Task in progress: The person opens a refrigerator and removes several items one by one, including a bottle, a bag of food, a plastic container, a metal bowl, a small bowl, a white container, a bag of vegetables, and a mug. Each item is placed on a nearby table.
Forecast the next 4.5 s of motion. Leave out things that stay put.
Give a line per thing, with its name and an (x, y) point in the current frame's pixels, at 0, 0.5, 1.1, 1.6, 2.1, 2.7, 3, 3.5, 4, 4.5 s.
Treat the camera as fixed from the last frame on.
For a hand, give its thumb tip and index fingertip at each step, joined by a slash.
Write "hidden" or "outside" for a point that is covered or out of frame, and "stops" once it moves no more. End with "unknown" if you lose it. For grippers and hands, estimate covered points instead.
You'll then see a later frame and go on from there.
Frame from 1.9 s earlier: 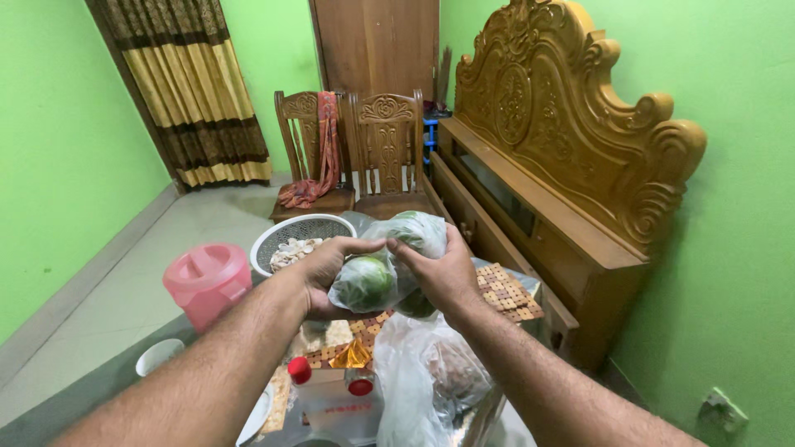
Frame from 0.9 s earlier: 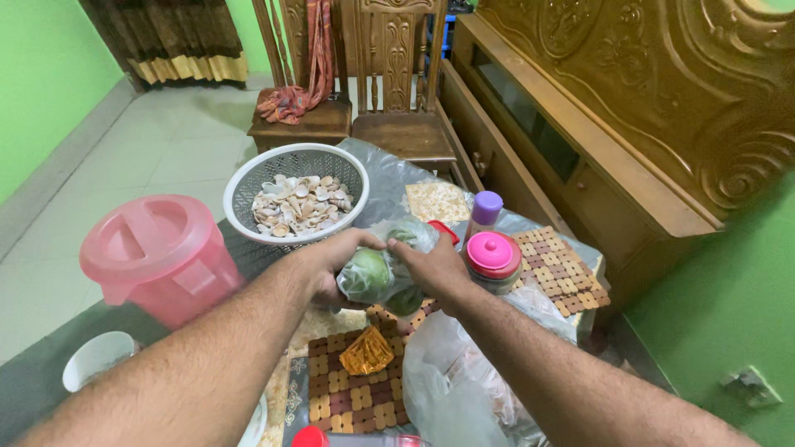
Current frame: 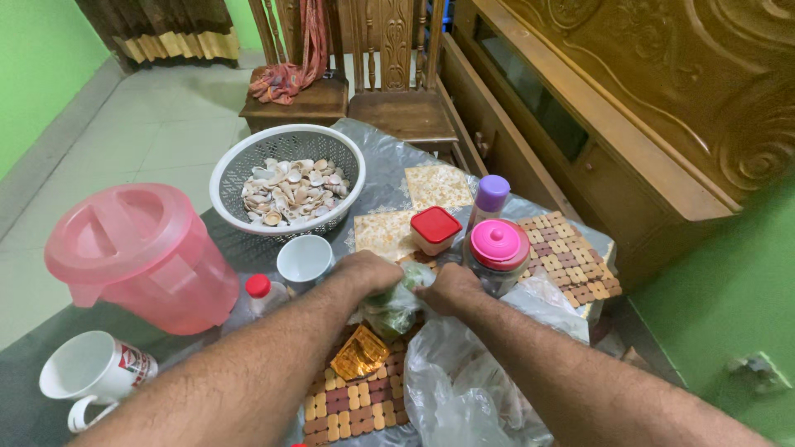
clear plastic bag of green vegetables: (396, 299) (394, 298) (366, 344) (366, 344) (366, 344) (366, 344) hidden hidden hidden hidden
left hand: (398, 276)/(376, 274) (404, 276)/(385, 255) (446, 277)/(408, 247) (537, 409)/(474, 341) outside unknown
right hand: (413, 292)/(449, 286) (416, 271)/(441, 265) (454, 280)/(476, 273) (567, 424)/(585, 389) outside unknown

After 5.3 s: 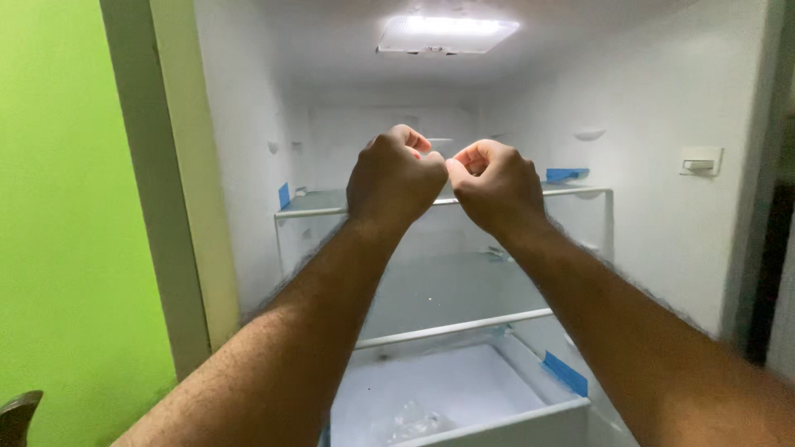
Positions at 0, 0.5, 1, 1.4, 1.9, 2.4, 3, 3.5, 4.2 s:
white floral teacup with saucer lid: (439, 147) (439, 147) (439, 147) (439, 147) (439, 147) (431, 147) (440, 144) (440, 149) (457, 149)
left hand: (428, 159)/(419, 151) (435, 124)/(417, 134) (405, 119)/(396, 136) (395, 115)/(391, 136) (418, 118)/(411, 138) (419, 122)/(422, 139) (419, 108)/(425, 132) (420, 123)/(424, 135) (421, 115)/(434, 136)
right hand: (452, 165)/(459, 169) (444, 131)/(449, 134) (454, 136)/(466, 136) (483, 116)/(484, 139) (470, 119)/(470, 142) (460, 117)/(450, 138) (467, 112)/(459, 140) (465, 123)/(453, 141) (487, 113)/(472, 129)

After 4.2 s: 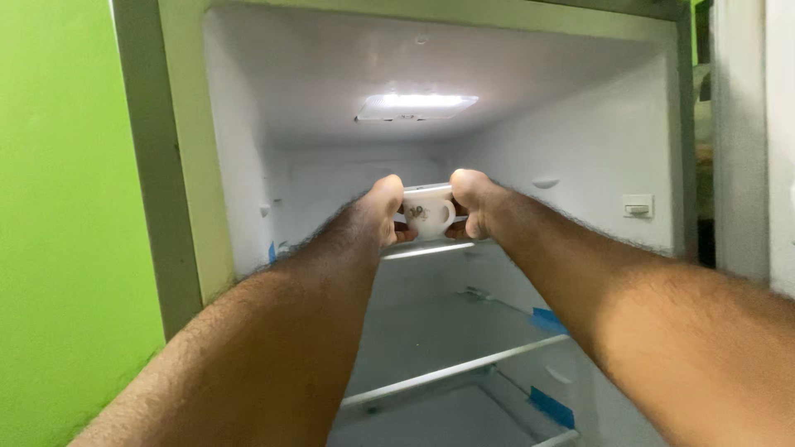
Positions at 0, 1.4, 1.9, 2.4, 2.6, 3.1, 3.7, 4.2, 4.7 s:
white floral teacup with saucer lid: (427, 211) (471, 245) (418, 348) outside outside hidden hidden hidden hidden
left hand: (395, 187)/(407, 203) (450, 232)/(437, 234) (384, 442)/(374, 376) unknown
right hand: (456, 183)/(443, 196) (577, 221)/(520, 228) (580, 387)/(495, 354) outside unknown

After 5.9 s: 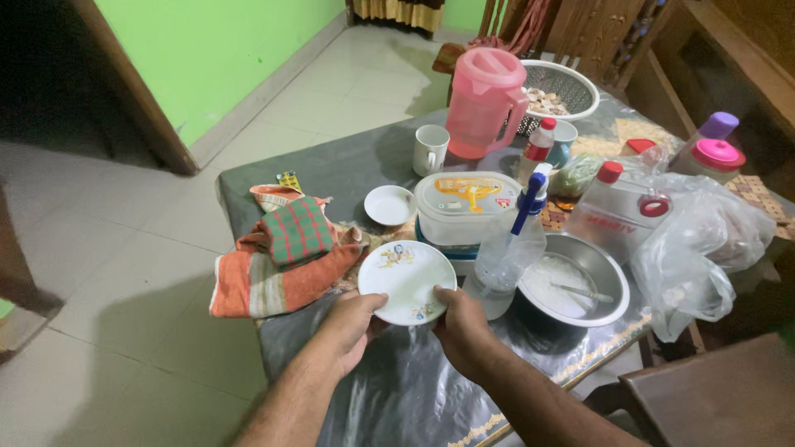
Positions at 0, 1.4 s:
white floral teacup with saucer lid: (407, 284) (422, 312)
left hand: (384, 295)/(392, 287) (408, 324)/(406, 315)
right hand: (438, 287)/(427, 287) (474, 323)/(469, 315)

